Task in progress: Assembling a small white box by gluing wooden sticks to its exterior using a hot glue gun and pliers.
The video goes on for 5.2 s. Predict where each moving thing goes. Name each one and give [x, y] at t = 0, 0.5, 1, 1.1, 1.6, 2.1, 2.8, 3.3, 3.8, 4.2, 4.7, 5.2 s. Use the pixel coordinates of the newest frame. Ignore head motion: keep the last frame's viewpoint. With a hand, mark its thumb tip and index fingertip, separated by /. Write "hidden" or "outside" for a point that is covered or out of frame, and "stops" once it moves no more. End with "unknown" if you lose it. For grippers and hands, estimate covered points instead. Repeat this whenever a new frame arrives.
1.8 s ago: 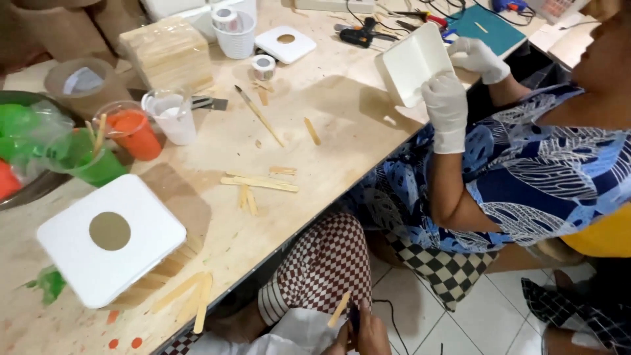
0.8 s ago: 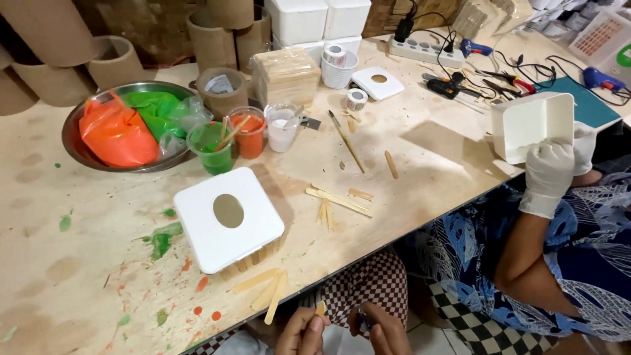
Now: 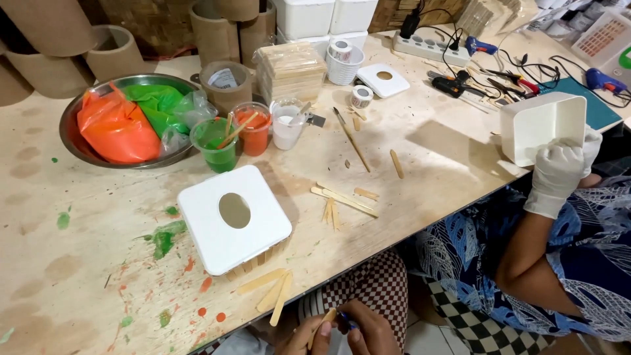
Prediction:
wooden craft stick: [325, 321] [324, 320] [317, 325] [317, 327] [317, 326] [316, 326] [316, 328] [313, 325] [317, 329] [313, 326] stops
blue-handled cutting pliers: [346, 321] [340, 318] [350, 323] [351, 325] [347, 329] [348, 329] [345, 326] [341, 325] [340, 326] [334, 327] [334, 320] [335, 320]
left hand: [326, 322]/[335, 325] [326, 320]/[338, 327] [321, 318]/[327, 316] [322, 320]/[329, 319] [323, 319]/[328, 317] [322, 320]/[327, 323] [319, 320]/[327, 325] [315, 319]/[320, 322] [319, 324]/[324, 324] [316, 321]/[323, 324] [316, 321]/[324, 321] [313, 320]/[322, 318]
right hand: [348, 318]/[332, 324] [347, 312]/[348, 318] [351, 329]/[342, 315] [349, 333]/[338, 318] [354, 330]/[331, 333] [358, 327]/[332, 334] [350, 322]/[330, 324] [340, 331]/[326, 315] [347, 311]/[322, 332] [326, 315]/[317, 334] [340, 316]/[324, 323] [339, 319]/[326, 330]

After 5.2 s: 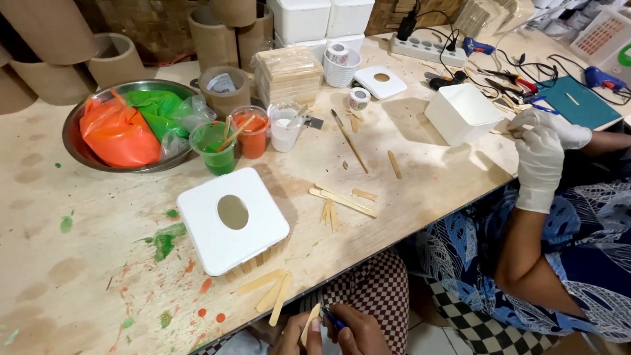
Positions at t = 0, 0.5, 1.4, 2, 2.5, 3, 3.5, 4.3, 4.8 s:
wooden craft stick: [310, 323] [310, 322] [314, 311] [323, 315] [317, 313] stops
left hand: [312, 320]/[321, 318] [312, 317]/[322, 316] [311, 311]/[321, 305] [322, 317]/[327, 319] [314, 316]/[320, 320] [316, 316]/[322, 319] [317, 314]/[322, 315] stops
right hand: [336, 318]/[325, 330] [328, 316]/[327, 331] [347, 315]/[331, 327] [343, 318]/[329, 324] [344, 330]/[321, 314] [341, 317]/[321, 326] [345, 317]/[321, 324] [346, 319]/[321, 323] [344, 318]/[321, 319]

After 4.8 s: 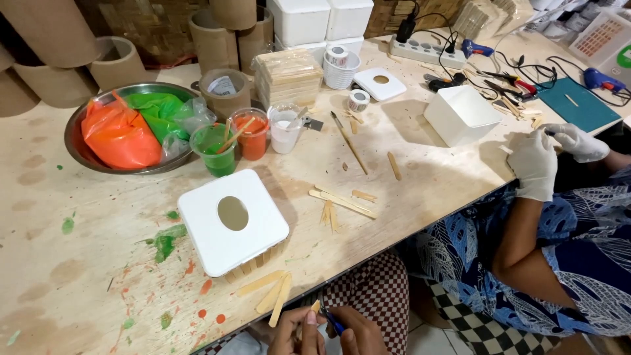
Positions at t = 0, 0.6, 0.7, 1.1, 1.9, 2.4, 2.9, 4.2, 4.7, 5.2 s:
wooden craft stick: [314, 310] [317, 308] [317, 307] [315, 307] [314, 303] [315, 279] [329, 264] [327, 314] [301, 300] [311, 310]
blue-handled cutting pliers: [332, 321] [331, 318] [331, 318] [330, 318] [327, 311] [332, 274] [342, 259] [345, 317] [350, 326] [354, 332]
left hand: [312, 312]/[318, 313] [314, 311]/[319, 312] [314, 311]/[319, 311] [312, 311]/[318, 311] [315, 308]/[320, 309] [361, 302]/[354, 279] [369, 283]/[355, 254] [330, 310]/[329, 303] [302, 303]/[316, 319] [310, 314]/[322, 326]
right hand: [343, 319]/[320, 319] [343, 312]/[320, 320] [343, 309]/[320, 323] [342, 311]/[318, 317] [328, 305]/[327, 310] [332, 287]/[345, 272] [348, 282]/[366, 265] [339, 316]/[343, 305] unknown

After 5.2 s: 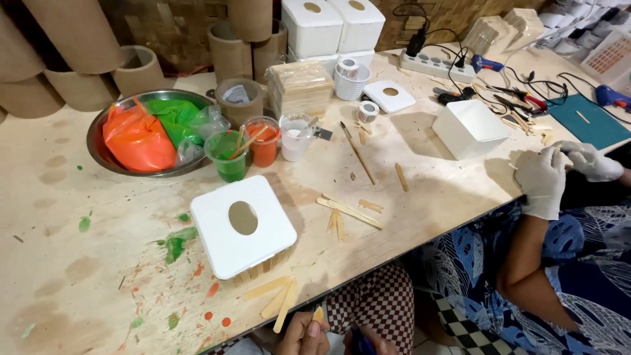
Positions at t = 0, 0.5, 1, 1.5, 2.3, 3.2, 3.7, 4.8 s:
blue-handled cutting pliers: [359, 341] [338, 330] [343, 334] [336, 330] [342, 325] [338, 331] stops
right hand: [348, 322]/[383, 324] [345, 330]/[329, 334] [339, 336]/[333, 329] [339, 331]/[330, 332] [350, 322]/[338, 329] [346, 327]/[329, 333] [342, 328]/[328, 329] [347, 323]/[325, 326]

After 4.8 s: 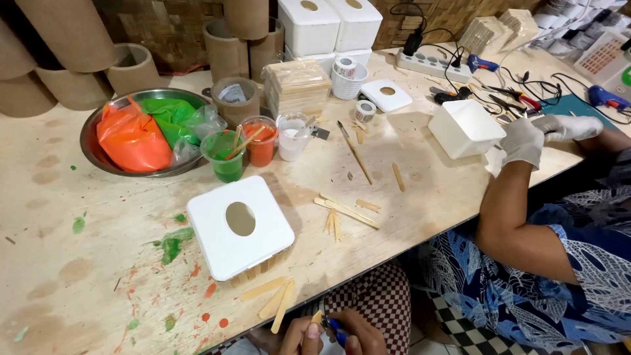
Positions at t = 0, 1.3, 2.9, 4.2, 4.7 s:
blue-handled cutting pliers: [335, 329] [403, 289] [333, 332] [329, 334] [334, 312]
right hand: [347, 324]/[324, 327] [409, 281]/[383, 288] [334, 324]/[323, 330] [323, 336]/[324, 317] [326, 316]/[327, 315]

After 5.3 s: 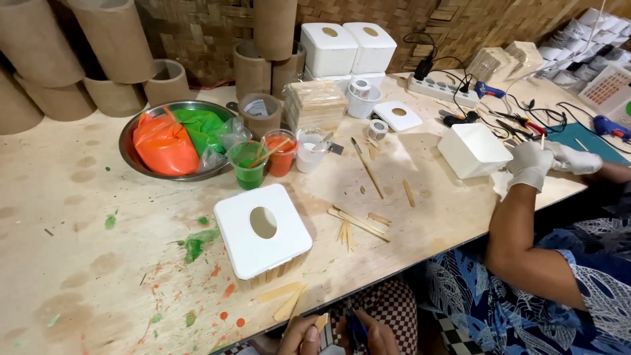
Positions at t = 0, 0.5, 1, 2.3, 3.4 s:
left hand: [315, 324]/[323, 319] [321, 324]/[329, 331] [324, 323]/[332, 328] [327, 318]/[337, 333] [326, 319]/[337, 327]
right hand: [343, 330]/[362, 312] [356, 325]/[332, 344] [351, 328]/[331, 339] [343, 330]/[334, 339] [356, 325]/[333, 333]

